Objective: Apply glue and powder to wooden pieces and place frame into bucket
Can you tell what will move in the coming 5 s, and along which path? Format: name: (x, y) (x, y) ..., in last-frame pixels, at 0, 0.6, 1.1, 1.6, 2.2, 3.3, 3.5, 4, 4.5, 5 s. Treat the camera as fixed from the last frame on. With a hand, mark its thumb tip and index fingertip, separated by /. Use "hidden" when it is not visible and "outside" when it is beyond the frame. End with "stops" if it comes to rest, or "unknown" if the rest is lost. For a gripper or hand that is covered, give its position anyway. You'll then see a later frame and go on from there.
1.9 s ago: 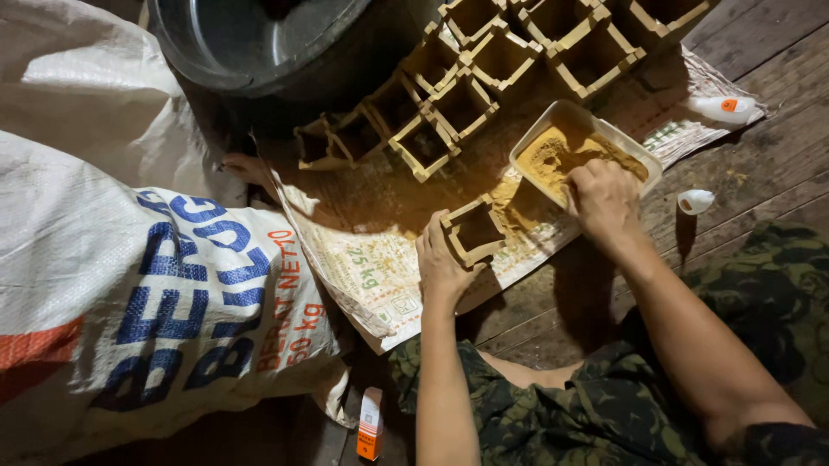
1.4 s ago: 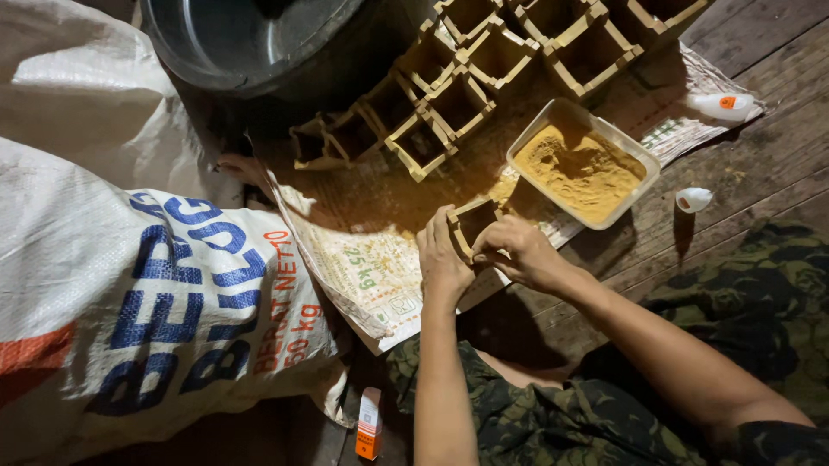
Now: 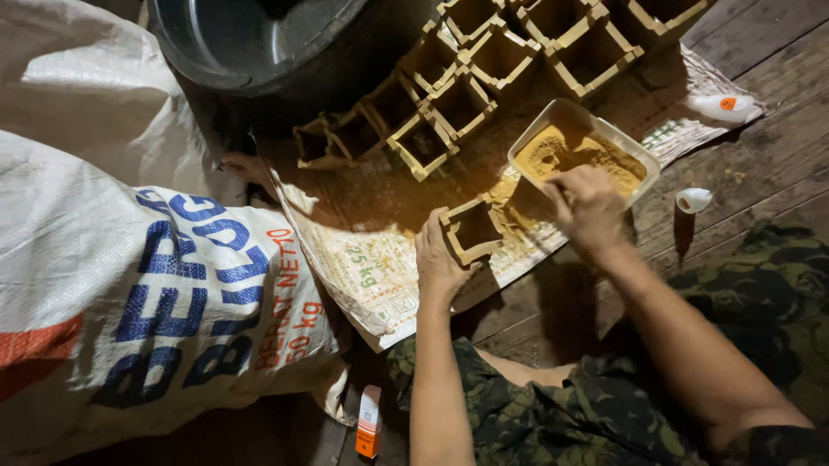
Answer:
white glue bottle: (693, 201) (693, 201) (693, 201) (684, 198) (676, 194) (566, 218) (547, 235) (532, 245) (525, 248) (521, 250)
left hand: (482, 269)/(444, 211) (485, 269)/(446, 212) (482, 261)/(446, 213) (480, 265)/(436, 219) (478, 264)/(436, 222) (476, 271)/(428, 224) (478, 271)/(429, 223) stops
right hand: (545, 191)/(547, 190) (518, 215)/(521, 212) (464, 257)/(469, 248) (654, 180)/(701, 135) (674, 196)/(702, 177) (566, 230)/(568, 206) (542, 242)/(539, 223) (535, 243)/(532, 237) (534, 245)/(526, 241) (533, 244)/(522, 240)

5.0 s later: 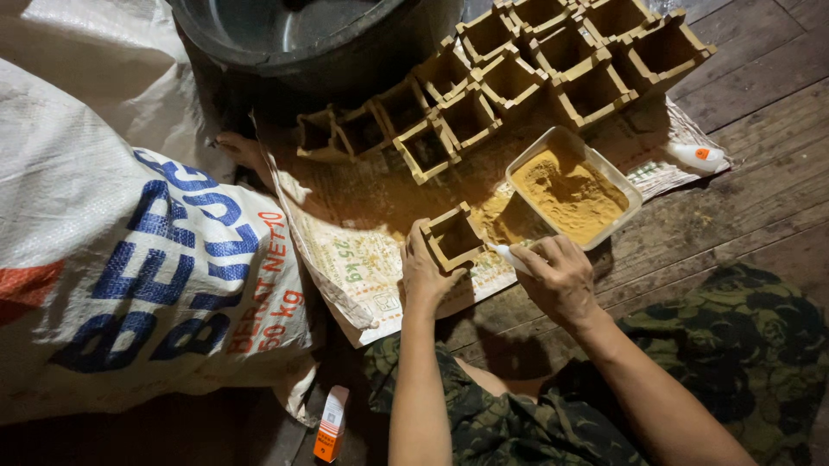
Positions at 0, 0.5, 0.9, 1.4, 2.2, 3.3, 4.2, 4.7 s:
square wooden frame: (453, 238) (453, 237) (452, 238) (452, 238) (451, 239) (473, 254) stops
white glue bottle: (512, 259) (511, 261) (510, 261) (508, 262) (511, 261) (516, 244) (493, 259) (489, 259)
left hand: (466, 274)/(426, 220) (466, 276)/(427, 223) (466, 275)/(427, 222) (465, 276)/(426, 223) (464, 277)/(425, 225) (488, 276)/(449, 233) (478, 269)/(458, 237) (472, 277)/(460, 236)
right hand: (523, 255)/(514, 250) (521, 258)/(512, 255) (519, 259)/(511, 255) (518, 260)/(509, 257) (520, 260)/(513, 256) (521, 242)/(518, 239) (497, 256)/(492, 252) (493, 257)/(490, 257)

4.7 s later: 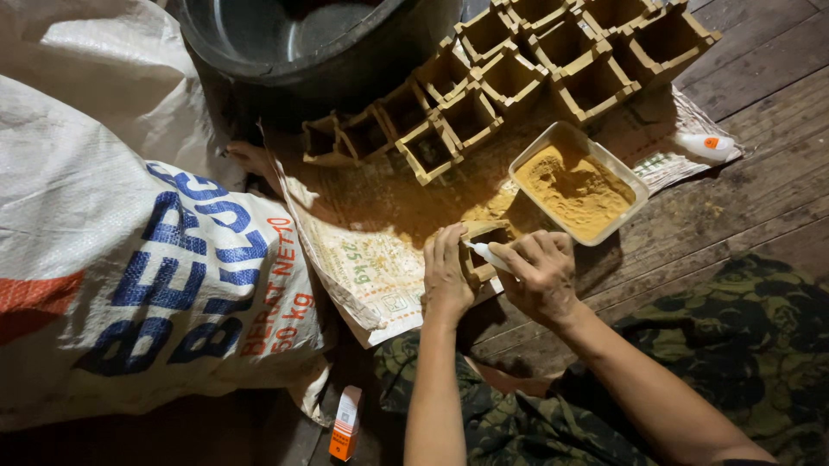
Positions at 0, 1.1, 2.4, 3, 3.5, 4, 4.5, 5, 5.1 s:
square wooden frame: (484, 252) (475, 237) (472, 235) (472, 236) (446, 237) (389, 253) (421, 228) (344, 126) (306, 72)
white glue bottle: (492, 255) (494, 275) (489, 274) (489, 273) (599, 199) (711, 195) (713, 198) (712, 192) (718, 192)
left hand: (479, 274)/(466, 234) (477, 273)/(449, 220) (475, 274)/(444, 218) (474, 275)/(444, 218) (464, 269)/(421, 225) (357, 268)/(403, 238) (437, 250)/(369, 223) (376, 142)/(281, 126) (338, 90)/(244, 76)
right hand: (497, 254)/(494, 253) (498, 272)/(494, 273) (503, 272)/(492, 272) (502, 273)/(492, 275) (595, 212)/(603, 202) (697, 195)/(716, 191) (698, 198)/(718, 194) (698, 192)/(715, 196) (703, 190)/(718, 193)

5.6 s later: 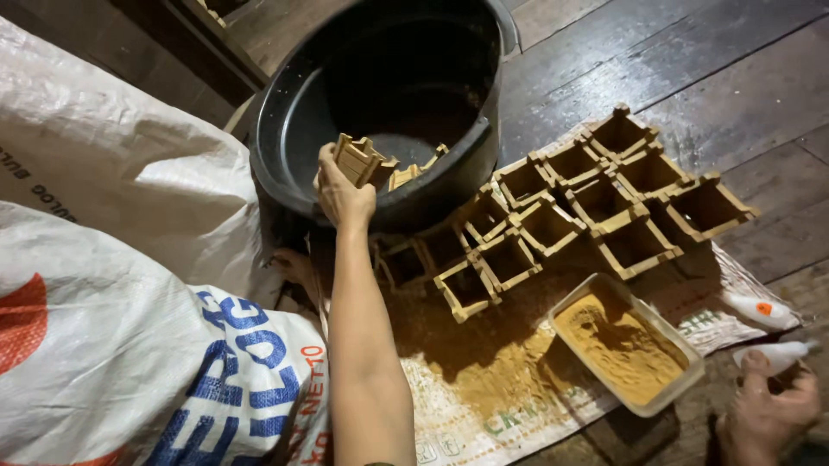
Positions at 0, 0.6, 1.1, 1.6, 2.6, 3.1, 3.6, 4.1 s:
square wooden frame: (361, 162) (403, 195) (357, 206) (381, 201) (362, 192) stops
white glue bottle: (773, 356) (767, 355) (765, 355) (760, 351) (779, 362) (774, 363) (758, 372) (757, 378)
square wooden frame: (365, 258) (365, 258) (365, 258) (365, 258) (365, 258) (365, 258) (338, 285) (456, 394)
left hand: (363, 186)/(335, 147) (403, 223)/(356, 190) (372, 221)/(330, 226) (383, 221)/(363, 221) (411, 307)/(399, 312) (377, 272)/(359, 268) (348, 301)/(340, 305) (443, 414)/(434, 407)
right hand: (757, 350)/(775, 353) (750, 343)/(768, 354) (746, 350)/(771, 351) (741, 347)/(763, 350) (759, 356)/(791, 361) (757, 360)/(789, 366) (744, 369)/(775, 368) (787, 416)/outside

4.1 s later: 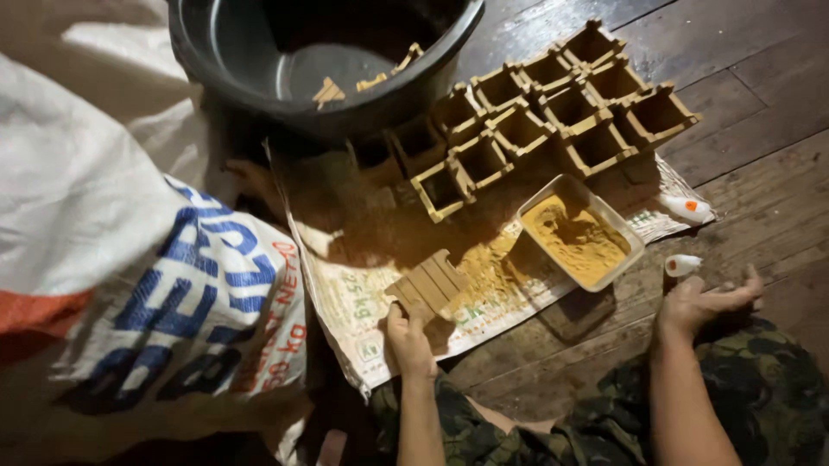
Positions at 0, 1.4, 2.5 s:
pair of square wooden frames: (630, 132) (631, 129) (350, 212)
left hand: (415, 302)/(405, 299) (427, 287)/(406, 287) (440, 303)/(437, 301)
right hand: (700, 285)/(742, 269) (616, 140)/(650, 128) (366, 212)/(376, 215)

